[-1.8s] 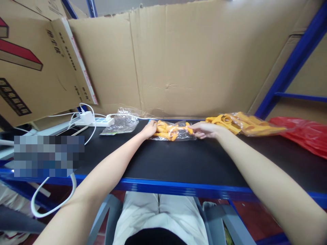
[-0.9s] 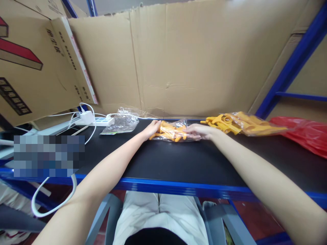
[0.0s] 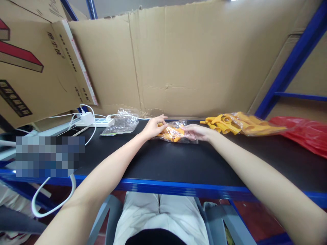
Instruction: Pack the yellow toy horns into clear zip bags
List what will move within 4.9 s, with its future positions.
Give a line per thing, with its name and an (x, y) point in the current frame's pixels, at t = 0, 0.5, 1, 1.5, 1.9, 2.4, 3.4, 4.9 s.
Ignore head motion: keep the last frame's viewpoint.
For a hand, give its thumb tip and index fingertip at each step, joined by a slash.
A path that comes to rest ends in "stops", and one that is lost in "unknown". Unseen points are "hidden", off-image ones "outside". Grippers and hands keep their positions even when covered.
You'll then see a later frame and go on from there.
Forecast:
clear zip bag full of yellow horns: (172, 132) (171, 133) (163, 130) (164, 131) (168, 132) (174, 139) (170, 144) (167, 144)
left hand: (167, 126)/(167, 127) (169, 130)/(171, 131) (164, 127)/(164, 128) (162, 120)/(163, 124) (158, 121)/(157, 124) (161, 124)/(160, 124) (156, 125)/(156, 125) (152, 130)/(154, 133)
right hand: (180, 130)/(182, 132) (177, 133)/(184, 140) (180, 126)/(179, 130) (180, 130)/(181, 130) (186, 125)/(188, 126) (181, 124)/(184, 129) (184, 128)/(186, 127) (185, 131)/(184, 135)

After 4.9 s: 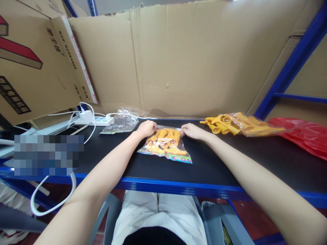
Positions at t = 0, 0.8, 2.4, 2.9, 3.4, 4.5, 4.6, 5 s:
clear zip bag full of yellow horns: (166, 144) (167, 146) hidden (252, 117) (255, 118) stops
clear zip bag with colorful header: (121, 122) (121, 122) (121, 122) (121, 122) (121, 122) (156, 123) (153, 123) (150, 124)
yellow toy horn: hidden hidden hidden hidden hidden (213, 123) (212, 124) (203, 125)
left hand: (152, 130)/(154, 132) (158, 126)/(161, 129) (151, 126)/(154, 129) (152, 127)/(155, 130) (149, 125)/(152, 121) (163, 129)/(160, 134) (163, 128)/(159, 133) (158, 125)/(156, 127)
right hand: (184, 131)/(184, 135) (175, 131)/(176, 132) unknown

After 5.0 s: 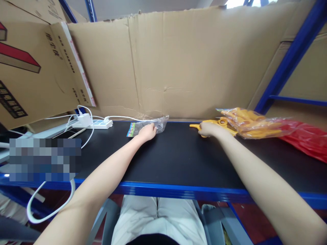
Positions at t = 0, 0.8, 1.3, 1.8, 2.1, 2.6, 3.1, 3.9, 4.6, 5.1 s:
clear zip bag with colorful header: (149, 127) (153, 127) (150, 129) (148, 130) (149, 130) (150, 130) (149, 130) (147, 129) (161, 132) (174, 133)
yellow toy horn: (201, 127) (190, 124) (181, 133) (182, 128) (180, 124) (182, 133) (178, 133) (172, 134) (164, 135) (164, 135)
left hand: (156, 127)/(154, 129) (165, 136)/(163, 133) (165, 133)/(163, 135) (167, 138)/(164, 131) (169, 140)/(164, 134) (166, 136)/(165, 133) unknown
right hand: (202, 133)/(202, 133) (192, 128)/(194, 128) (186, 138)/(185, 135) (187, 133)/(185, 129) (184, 128)/(182, 125) (187, 138)/(184, 134) (183, 137)/(179, 133) (179, 137)/(177, 134) (170, 139)/(169, 138) (170, 139)/(169, 139)

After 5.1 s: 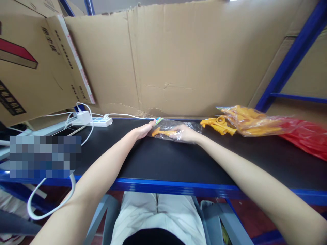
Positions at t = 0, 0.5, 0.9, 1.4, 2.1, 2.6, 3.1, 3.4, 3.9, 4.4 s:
clear zip bag with colorful header: (174, 131) (172, 130) (162, 127) (161, 127) (158, 126) (158, 127) (158, 129) (160, 131) (162, 132) (163, 133)
yellow toy horn: (164, 133) (160, 132) (153, 127) (153, 127) (153, 127) (153, 127) (150, 131) (153, 132) stops
yellow toy horn: hidden hidden hidden hidden hidden (212, 123) (203, 128) (196, 130) (192, 125) (187, 136)
left hand: (156, 120)/(161, 123) (159, 124)/(160, 122) (156, 125)/(155, 124) (155, 125)/(154, 124) (151, 124)/(150, 124) unknown
right hand: (170, 136)/(169, 136) (169, 135)/(167, 130) (175, 125)/(174, 132) (173, 131)/(175, 134) (198, 118)/(199, 117) (209, 122)/(213, 120) (200, 129)/(203, 129) (194, 131)/(194, 130) (196, 128)/(198, 128) (192, 139)/(194, 138)

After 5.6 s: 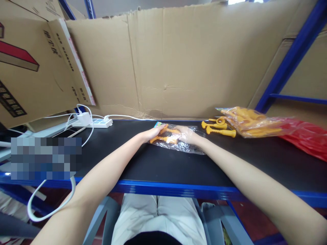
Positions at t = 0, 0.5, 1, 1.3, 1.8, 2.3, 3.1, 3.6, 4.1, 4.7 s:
clear zip bag with colorful header: (175, 138) (175, 137) (170, 133) (168, 132) (169, 132) (167, 133) (159, 129) stops
yellow toy horn: (168, 131) (170, 131) (164, 128) (154, 125) stops
yellow toy horn: (165, 140) (165, 139) (162, 136) (160, 135) (159, 137) (159, 138) (151, 134) stops
yellow toy horn: (222, 132) (222, 132) (222, 132) (222, 132) (222, 132) (222, 132) (218, 132) (207, 133) (196, 133) (187, 134)
left hand: (166, 125)/(171, 131) (166, 126)/(171, 129) (161, 126)/(163, 129) (160, 126)/(161, 128) (160, 127)/(161, 129) (163, 128)/(162, 129) (154, 126)/(153, 125) (154, 126)/(153, 125) unknown
right hand: (177, 137)/(171, 131) (180, 134)/(179, 131) (174, 135)/(172, 137) (172, 136)/(168, 136) (169, 137)/(165, 136) (168, 139)/(163, 137) (206, 127)/(210, 135) unknown

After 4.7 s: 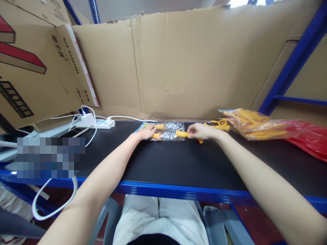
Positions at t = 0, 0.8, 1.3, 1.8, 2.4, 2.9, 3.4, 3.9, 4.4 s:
clear zip bag with colorful header: (161, 131) (170, 138) (170, 138) (171, 137) (171, 137) (169, 135) stops
yellow toy horn: (156, 127) (165, 133) (164, 133) hidden hidden hidden hidden hidden hidden
yellow toy horn: (154, 136) (160, 142) (160, 142) (161, 142) stops
yellow toy horn: (189, 135) (185, 132) (179, 134) (173, 133) (169, 132) (168, 132) (168, 132) (168, 131) (169, 129)
left hand: (157, 128)/(156, 126) (164, 129)/(164, 134) (165, 128)/(165, 133) unknown
right hand: (189, 137)/(189, 136) (187, 132)/(187, 133) (180, 135)/(180, 135) (179, 133)/(178, 131) (178, 137)/(176, 130) (176, 136)/(176, 137) (174, 141)/(168, 141) (173, 141)/(166, 139) (174, 141)/(165, 135)

